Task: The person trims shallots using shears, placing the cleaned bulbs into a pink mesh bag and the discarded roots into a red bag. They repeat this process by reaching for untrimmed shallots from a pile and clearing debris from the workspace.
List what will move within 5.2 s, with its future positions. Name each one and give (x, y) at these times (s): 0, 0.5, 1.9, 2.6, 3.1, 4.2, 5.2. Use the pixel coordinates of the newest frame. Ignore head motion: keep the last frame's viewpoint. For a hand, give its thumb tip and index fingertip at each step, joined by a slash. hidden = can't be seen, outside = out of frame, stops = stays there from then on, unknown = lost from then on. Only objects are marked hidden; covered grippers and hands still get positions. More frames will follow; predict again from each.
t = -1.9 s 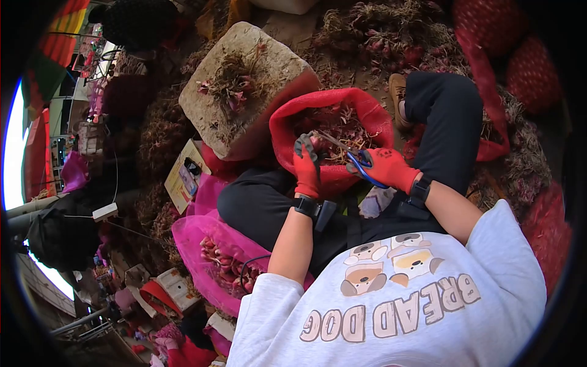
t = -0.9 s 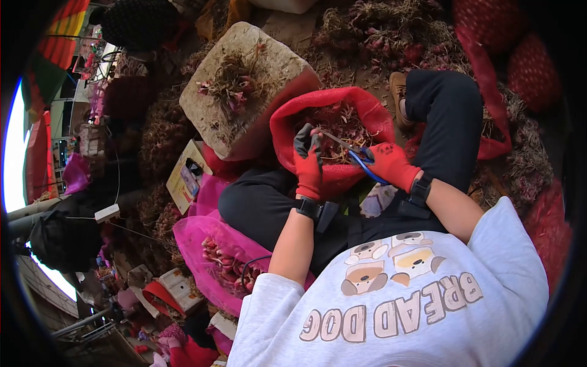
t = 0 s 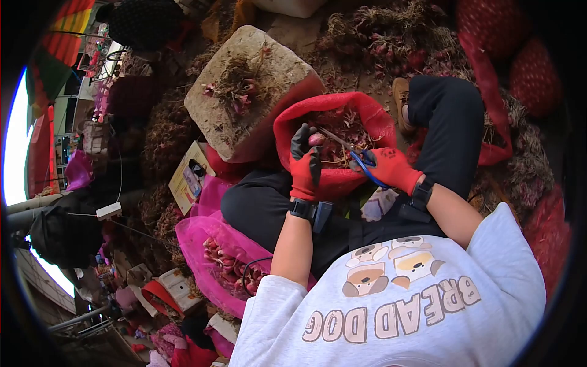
blue-handled shears: (353, 150) (354, 149) (347, 153) (337, 141) (248, 96) (255, 99) (350, 96)
elongated pink shallot: hidden hidden hidden hidden hidden (218, 116) (336, 120)
left hand: (315, 149)/(304, 127) (310, 145)/(312, 130) (205, 275)/(198, 271) (238, 107)/(231, 109) (225, 119)/(225, 111) (222, 120)/(224, 111) (317, 140)/(314, 134)
right hand: (356, 166)/(370, 165) (358, 160)/(367, 167) (353, 170)/(365, 157) (346, 155)/(355, 148) (254, 101)/(264, 96) (264, 104)/(268, 94) (345, 114)/(344, 113)

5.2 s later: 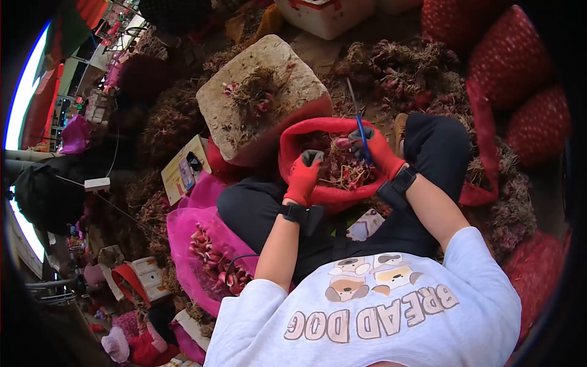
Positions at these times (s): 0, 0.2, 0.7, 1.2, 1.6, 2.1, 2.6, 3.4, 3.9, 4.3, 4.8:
blue-handled shears: (360, 124) (331, 151) (346, 147) (360, 158) (358, 172) (357, 178) stops
elongated pink shallot: (343, 143) (323, 155) (334, 166) (326, 157) (330, 164) (334, 167) (328, 163) (329, 162) (329, 161) (320, 160) (327, 162)
left hand: (321, 158)/(318, 152) (324, 160)/(333, 158) (336, 176)/(340, 164) (324, 169)/(327, 157) (331, 168)/(334, 164) (336, 172)/(339, 169) (324, 171)/(330, 164) (323, 168)/(326, 159) (328, 171)/(328, 159) (319, 169)/(314, 153) (320, 169)/(323, 159)
right hand: (352, 139)/(351, 138) (336, 163)/(335, 152) (343, 167)/(350, 160) (360, 176)/(372, 157) (364, 188)/(374, 171) (360, 185)/(373, 183) (360, 187)/(365, 181) (352, 190)/(365, 191) (356, 186)/(370, 188) (357, 189)/(364, 184) (357, 191)/(369, 189)

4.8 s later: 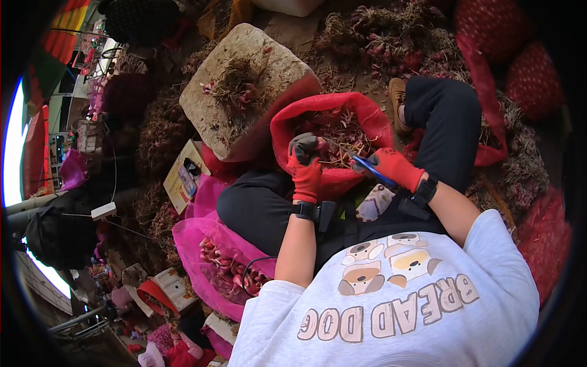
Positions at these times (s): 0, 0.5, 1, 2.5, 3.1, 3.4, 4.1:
blue-handled shears: (354, 157) (353, 118) (347, 126) (338, 171) stops
elongated pink shallot: (320, 144) (340, 148) (339, 159) (304, 155) stops
left hand: (315, 153)/(315, 142) (334, 157)/(323, 134) (342, 159)/(346, 152) (285, 144)/(302, 140) (286, 146)/(294, 138) stops
right hand: (359, 170)/(372, 165) (351, 140)/(343, 141) (345, 149)/(341, 148) (347, 181)/(350, 179) (347, 178)/(349, 181) (347, 179)/(352, 176) (347, 180)/(357, 181)

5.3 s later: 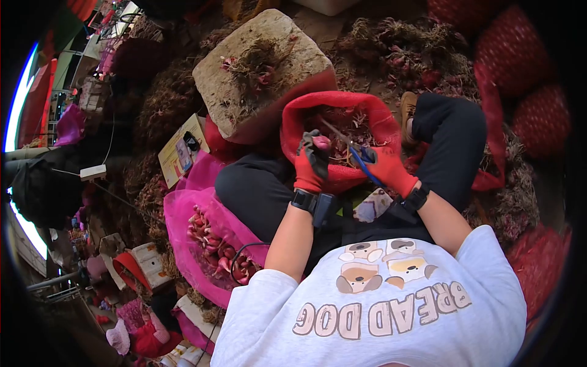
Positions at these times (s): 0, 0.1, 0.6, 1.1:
elongated pink shallot: (321, 142) (310, 138) (313, 141) (325, 147)
left hand: (304, 136)/(315, 132) (292, 134)/(302, 129) (296, 133)/(306, 130) (321, 142)/(322, 140)

